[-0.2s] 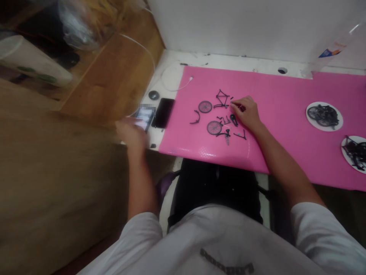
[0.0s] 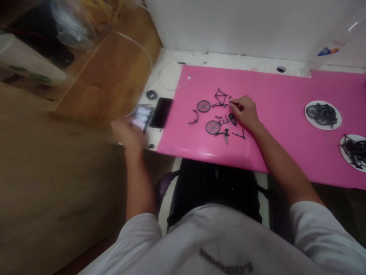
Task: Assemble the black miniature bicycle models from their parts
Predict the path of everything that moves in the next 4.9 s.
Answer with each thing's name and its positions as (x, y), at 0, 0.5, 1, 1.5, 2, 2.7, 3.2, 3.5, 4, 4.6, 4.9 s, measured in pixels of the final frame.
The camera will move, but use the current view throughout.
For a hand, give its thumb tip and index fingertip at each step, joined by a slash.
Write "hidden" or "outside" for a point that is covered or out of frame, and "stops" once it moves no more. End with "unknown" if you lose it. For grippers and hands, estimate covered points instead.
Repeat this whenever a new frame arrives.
left hand: (136, 126)/(139, 118) (200, 112)/(202, 110) (231, 107)/(229, 107) (220, 94)/(218, 95) (219, 94)/(219, 93) (220, 96)/(218, 93) (223, 98)/(222, 95) (225, 99)/(223, 97) (229, 102)/(226, 100) stops
right hand: (229, 104)/(228, 104) (230, 103)/(227, 104) (230, 103)/(226, 104) (221, 125)/(223, 120) (228, 114)/(229, 115) (234, 109)/(231, 109) (230, 112)/(229, 114) (229, 110)/(229, 111) (232, 99)/(228, 103) stops

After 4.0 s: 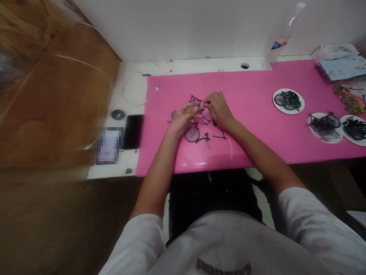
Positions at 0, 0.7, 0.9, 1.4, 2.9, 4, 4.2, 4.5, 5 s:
left hand: (200, 105)/(198, 104) (200, 105)/(199, 104) (201, 106)/(200, 104) (201, 107)/(204, 107) (201, 106)/(204, 106) (202, 107)/(205, 108) (203, 106)/(205, 107) (201, 103)/(201, 104) (200, 105)/(201, 102)
right hand: (203, 103)/(201, 106) (202, 105)/(202, 106) (203, 104)/(203, 106) (202, 109)/(201, 109) (200, 108)/(203, 107) (200, 107)/(202, 107) (201, 107)/(202, 108) (210, 104)/(214, 104) (208, 107)/(214, 108)

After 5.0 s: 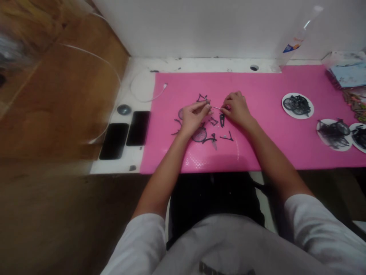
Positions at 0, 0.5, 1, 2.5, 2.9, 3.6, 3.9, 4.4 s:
small screwdriver: (221, 108) (219, 100) (219, 101) (219, 103) (219, 103) (218, 108) (215, 109) (216, 110)
left hand: (210, 105)/(210, 102) (209, 104)/(209, 101) (210, 105)/(209, 101) (211, 105)/(210, 103) (210, 105)/(209, 103) (209, 108)/(206, 108) (207, 106)/(202, 107) (204, 108)/(204, 110)
right hand: (216, 107)/(222, 108) (221, 99)/(216, 100) (218, 101)/(215, 102) (218, 102)/(213, 104) (217, 103)/(213, 104) (214, 105)/(218, 112) (210, 108)/(213, 109) (213, 101)/(216, 116)

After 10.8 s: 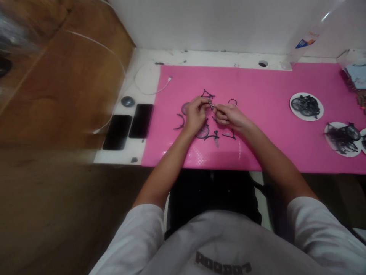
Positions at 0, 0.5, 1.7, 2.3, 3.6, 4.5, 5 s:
small screwdriver: (216, 108) (215, 107) (214, 108) (221, 106) (226, 107) stops
left hand: (207, 103)/(210, 105) (206, 102)/(208, 104) (207, 105)/(206, 107) (206, 98)/(205, 98) (208, 105)/(206, 100) (211, 102)/(207, 103) (212, 102)/(209, 102)
right hand: (213, 103)/(215, 111) (210, 106)/(213, 114) (210, 107)/(216, 117) (217, 97)/(220, 108) (222, 93)/(222, 92) (221, 97)/(224, 94) (220, 99)/(223, 96)

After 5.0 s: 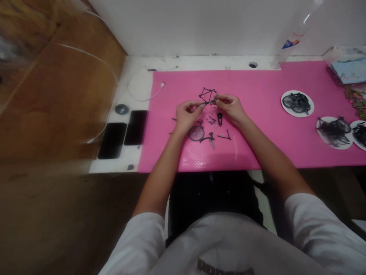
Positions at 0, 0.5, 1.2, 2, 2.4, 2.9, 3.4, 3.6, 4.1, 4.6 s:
black miniature bicycle frame: (206, 95) (205, 95) (199, 89) (199, 99) (202, 103) (201, 103) (197, 95) (197, 95) (190, 99) (182, 98)
small black bicycle rear rack: (216, 98) (215, 101) (213, 103) (212, 105) (214, 108) (213, 108) (213, 100) (211, 95) (204, 98) (197, 96)
left hand: (205, 104)/(202, 105) (206, 106)/(203, 106) (201, 100)/(201, 101) (202, 103)/(203, 103) (204, 107)/(208, 108) (204, 109)/(209, 105) (201, 101)/(200, 95) (203, 100)/(199, 91) (201, 97)/(205, 98) (194, 94)/(195, 93)
right hand: (213, 101)/(215, 98) (212, 106)/(217, 102) (213, 103)/(211, 102) (206, 107)/(210, 104) (207, 112)/(214, 108) (205, 112)/(214, 108) (206, 101)/(211, 100) (208, 99)/(213, 98) (205, 108)/(206, 107) (214, 101)/(211, 97)

